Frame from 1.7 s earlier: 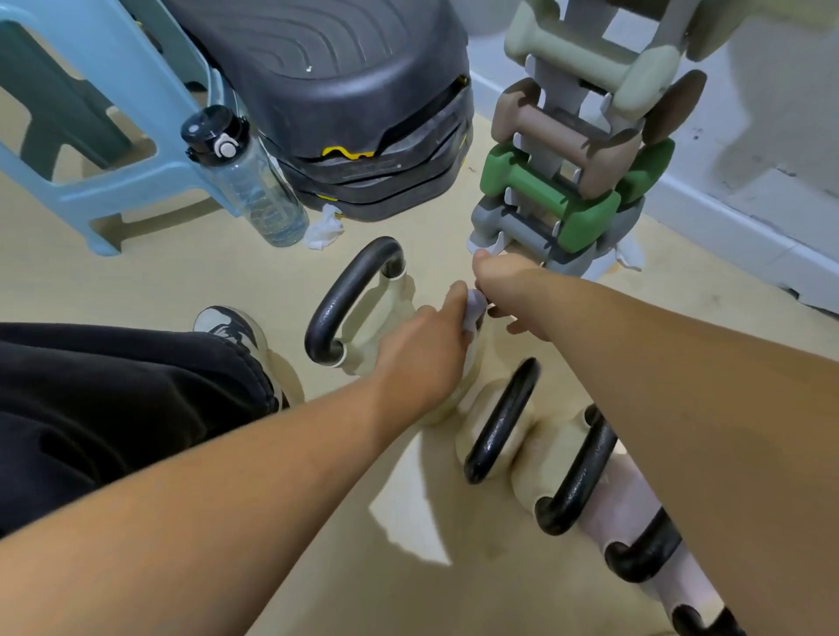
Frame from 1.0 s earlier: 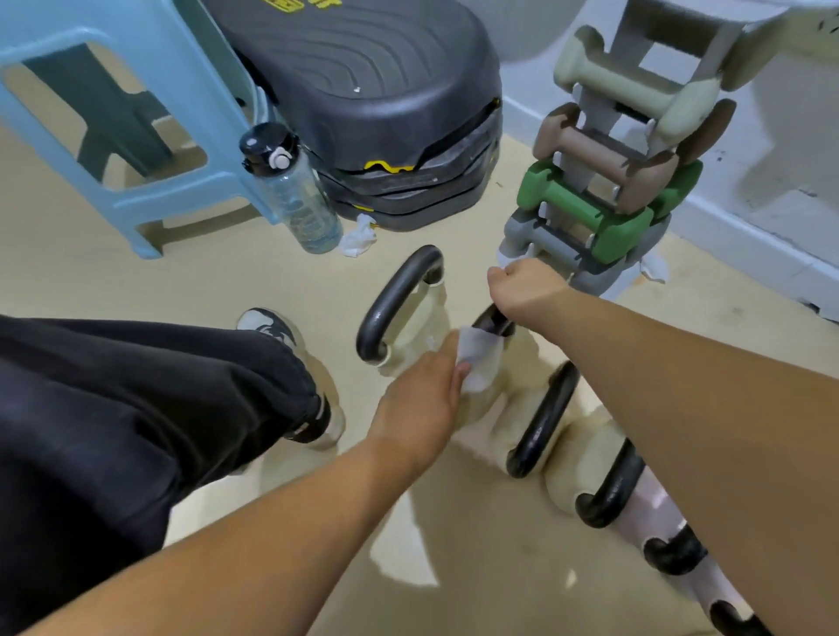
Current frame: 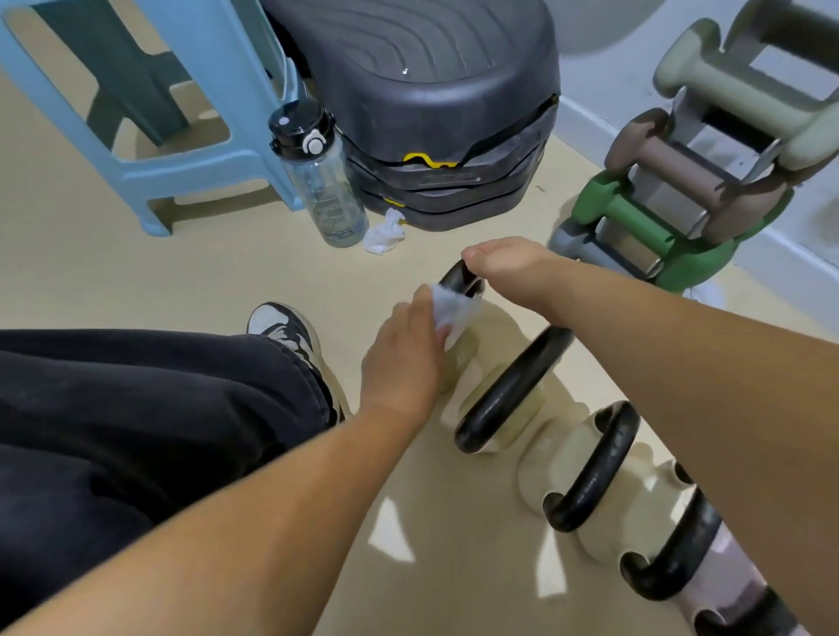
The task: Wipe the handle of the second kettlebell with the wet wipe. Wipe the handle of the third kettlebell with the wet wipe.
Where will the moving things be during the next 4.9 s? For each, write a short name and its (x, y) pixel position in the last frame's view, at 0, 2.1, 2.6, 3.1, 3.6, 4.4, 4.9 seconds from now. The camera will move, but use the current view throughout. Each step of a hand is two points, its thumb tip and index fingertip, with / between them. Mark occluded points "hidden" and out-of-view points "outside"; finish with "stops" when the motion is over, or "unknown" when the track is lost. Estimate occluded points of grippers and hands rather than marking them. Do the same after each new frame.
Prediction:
white wet wipe: (452, 312) hidden (626, 478) (593, 504) (592, 510) (537, 522) (573, 532)
left hand: (442, 325)/(429, 295) (632, 429)/(621, 417) (636, 435)/(611, 427) (595, 511)/(590, 479) (592, 534)/(597, 487) (538, 522)/(544, 511) (562, 525)/(577, 497)
right hand: (474, 254)/(467, 279) (658, 402)/(636, 401) (634, 402)/(654, 444) (625, 407)/(633, 439) (613, 458)/(589, 426) (608, 451)/(601, 440) (610, 450)/(599, 436)

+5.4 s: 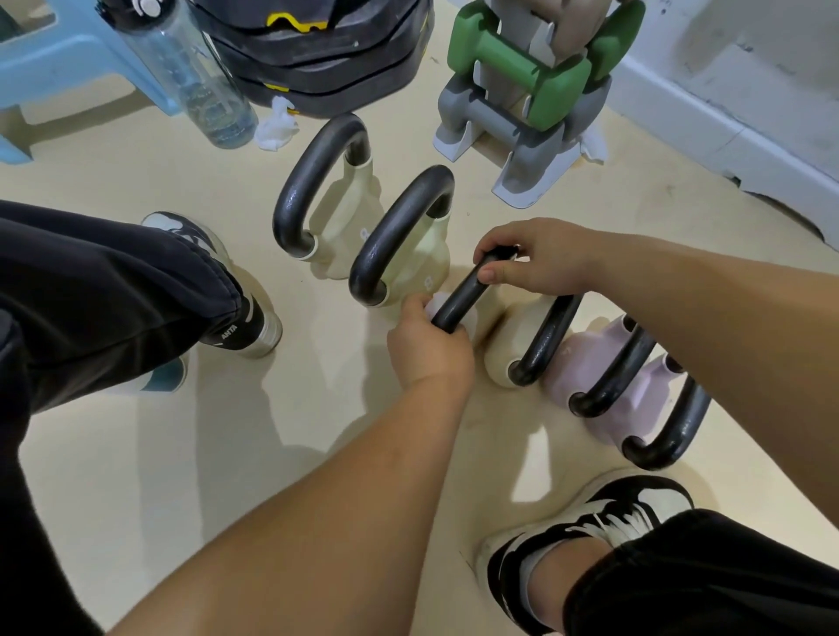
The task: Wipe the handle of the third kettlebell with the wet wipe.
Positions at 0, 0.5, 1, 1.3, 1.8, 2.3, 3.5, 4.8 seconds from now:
white wet wipe: (443, 308) (484, 318) hidden hidden hidden hidden (492, 318) (559, 355)
left hand: (454, 326)/(444, 298) (471, 318)/(476, 297) (506, 254)/(506, 241) (501, 269)/(526, 238) (508, 263)/(524, 249) (519, 244)/(504, 243) (473, 319)/(475, 245) (552, 323)/(530, 346)
right hand: (480, 274)/(477, 266) (483, 263)/(498, 247) (539, 183)/(530, 215) (533, 178)/(529, 213) (551, 174)/(554, 198) (542, 178)/(543, 213) (544, 213)/(544, 236) (631, 272)/(624, 296)

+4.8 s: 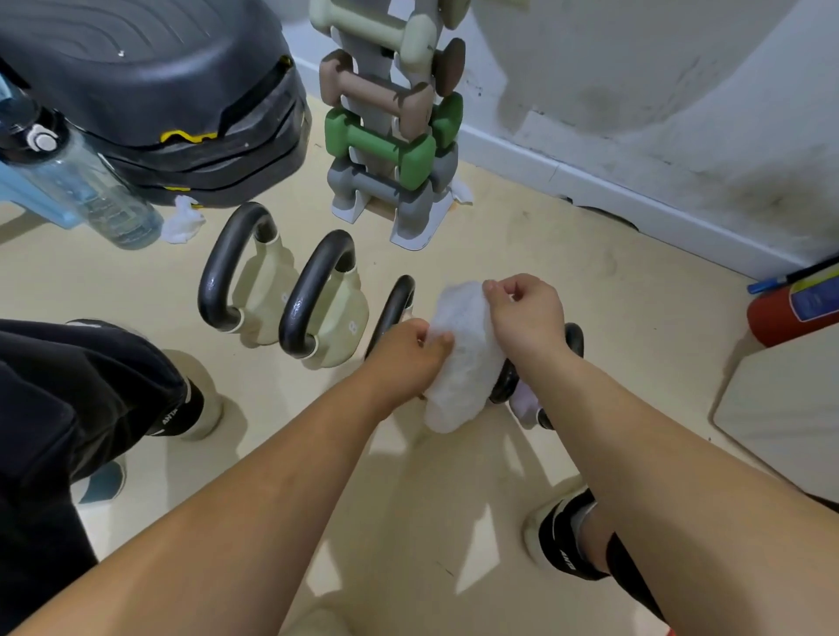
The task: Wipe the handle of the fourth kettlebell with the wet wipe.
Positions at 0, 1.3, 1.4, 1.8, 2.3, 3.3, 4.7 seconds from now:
white wet wipe: (461, 354) (447, 292) (453, 307) (450, 338) (452, 305) (455, 336) (449, 324)
left hand: (448, 331)/(437, 353) (415, 366)/(418, 380) (412, 387)/(416, 402) (420, 388)/(426, 386) (419, 392)/(423, 404) (397, 422)/(404, 430) (412, 389)/(418, 398)
right hand: (494, 280)/(495, 299) (448, 316)/(465, 286) (441, 338)/(471, 292) (452, 303)/(452, 303) (430, 332)/(464, 292) (430, 376)/(466, 332) (430, 365)/(433, 352)

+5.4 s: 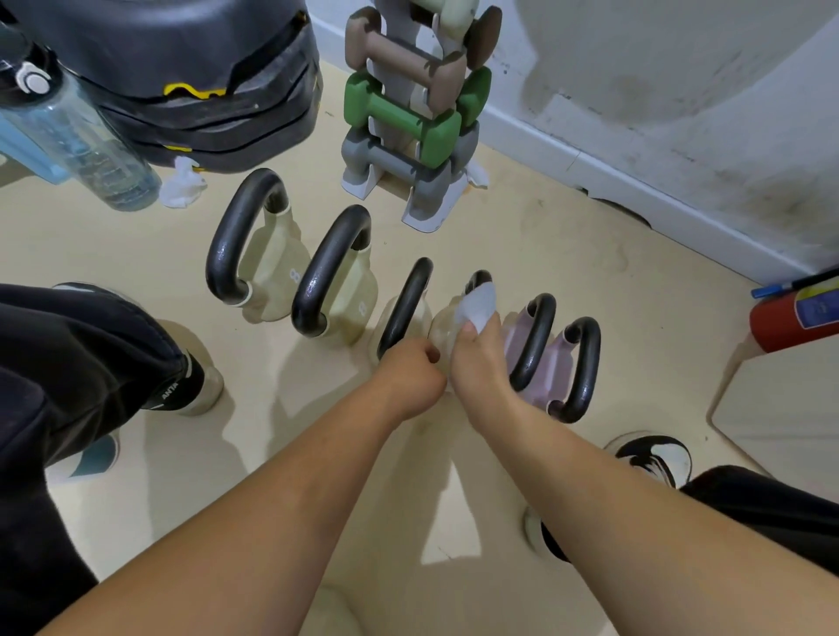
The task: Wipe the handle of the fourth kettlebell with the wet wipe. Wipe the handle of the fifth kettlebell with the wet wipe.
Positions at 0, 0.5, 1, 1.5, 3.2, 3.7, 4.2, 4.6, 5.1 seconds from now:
white wet wipe: (476, 308) (480, 299) (484, 290) (473, 282) (534, 334) (545, 311) (539, 338) (534, 359) (521, 318)
left hand: (434, 377)/(442, 361) (438, 366)/(446, 344) (431, 377)/(440, 375) (445, 340)/(459, 330) (484, 319)/(504, 311) (503, 322)/(525, 314) (515, 321)/(533, 307) (520, 314)/(523, 301) (522, 309)/(548, 334)
right hand: (470, 326)/(487, 314) (460, 264)/(468, 271) (457, 348)/(465, 300) (475, 297)/(474, 289) (497, 371)/(520, 328) (525, 332)/(546, 311) (529, 304)/(541, 296) (487, 394)/(513, 343) (536, 292)/(528, 299)

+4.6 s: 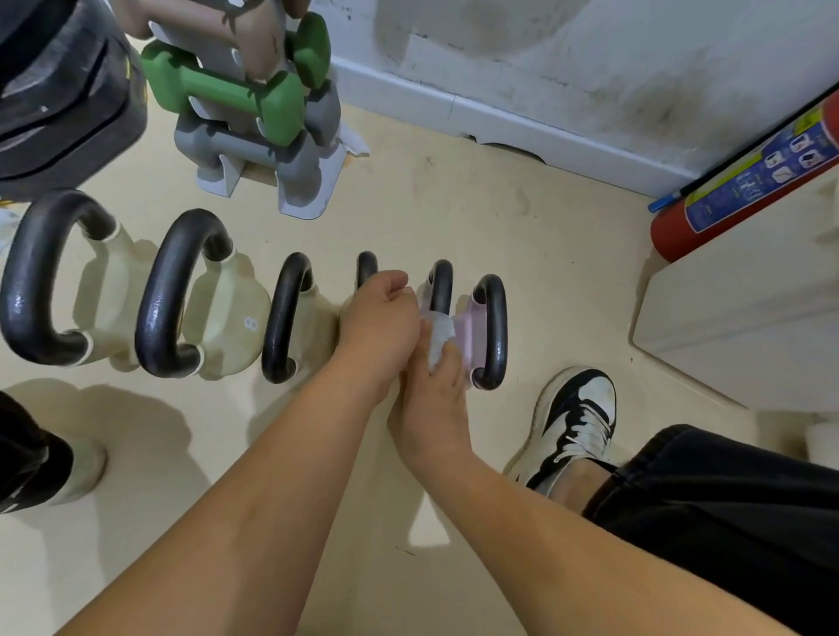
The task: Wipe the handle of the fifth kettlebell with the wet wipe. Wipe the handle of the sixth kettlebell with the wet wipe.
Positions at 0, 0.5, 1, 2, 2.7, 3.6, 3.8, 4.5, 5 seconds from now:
white wet wipe: (439, 336) (423, 292) (440, 331) (446, 312) (469, 310) (474, 338) (462, 286) (494, 327) (523, 305)
left hand: (408, 294)/(412, 277) (410, 286)/(447, 306) (406, 287)/(447, 314) (402, 267)/(416, 285) (409, 277)/(433, 287) (452, 323)/(456, 320) (444, 282)/(443, 285) (514, 323)/(498, 333) (511, 273)/(523, 280)
right hand: (399, 386)/(412, 325) (430, 261)/(427, 269) (383, 379)/(432, 323) (411, 386)/(407, 337) (436, 312)/(428, 312) (490, 273)/(494, 300) (507, 254)/(511, 270) (489, 276)/(491, 276) (532, 259)/(507, 281)

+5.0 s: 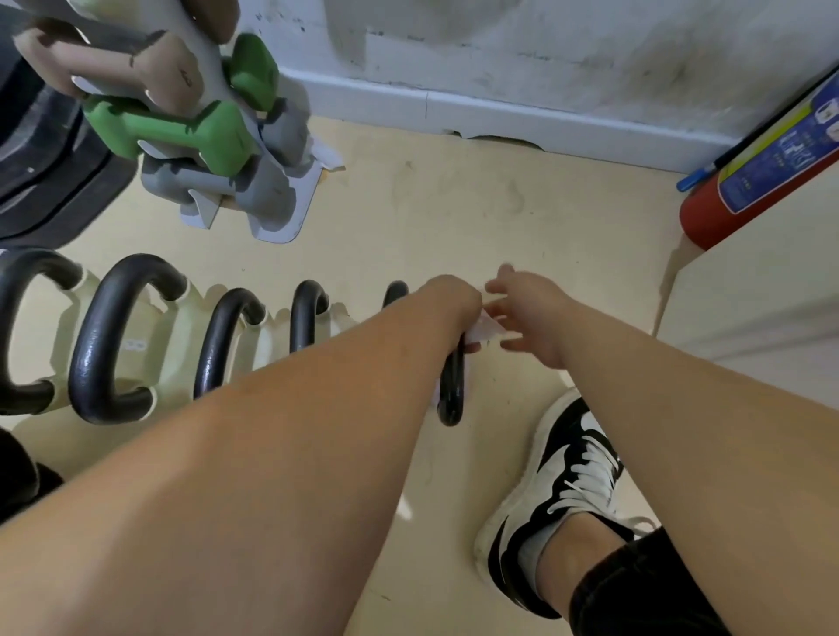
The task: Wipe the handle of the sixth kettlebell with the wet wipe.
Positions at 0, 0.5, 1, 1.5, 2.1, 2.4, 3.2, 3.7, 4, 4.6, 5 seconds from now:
white wet wipe: (482, 328) (462, 391) (459, 306) (463, 413) (458, 376) (434, 397) (464, 328) (448, 324) (431, 325) (438, 295) (452, 346)
left hand: (469, 290)/(477, 300) (448, 372)/(420, 352) (465, 327)/(443, 297) (472, 406)/(451, 361) (468, 371)/(449, 335) (414, 375)/(424, 368) (396, 364)/(406, 314) (417, 357)/(410, 317) (416, 394)/(433, 392) (426, 401)/(440, 390) (408, 432)/(424, 438)
right hand: (496, 271)/(474, 297) (454, 290)/(455, 315) (456, 292)/(452, 310) (452, 285)/(454, 309) (447, 290)/(450, 313) (446, 290)/(453, 316) (426, 272)/(438, 323) (449, 294)/(475, 299) (428, 329)/(429, 342) (441, 316)/(437, 318) (435, 358)/(453, 350)

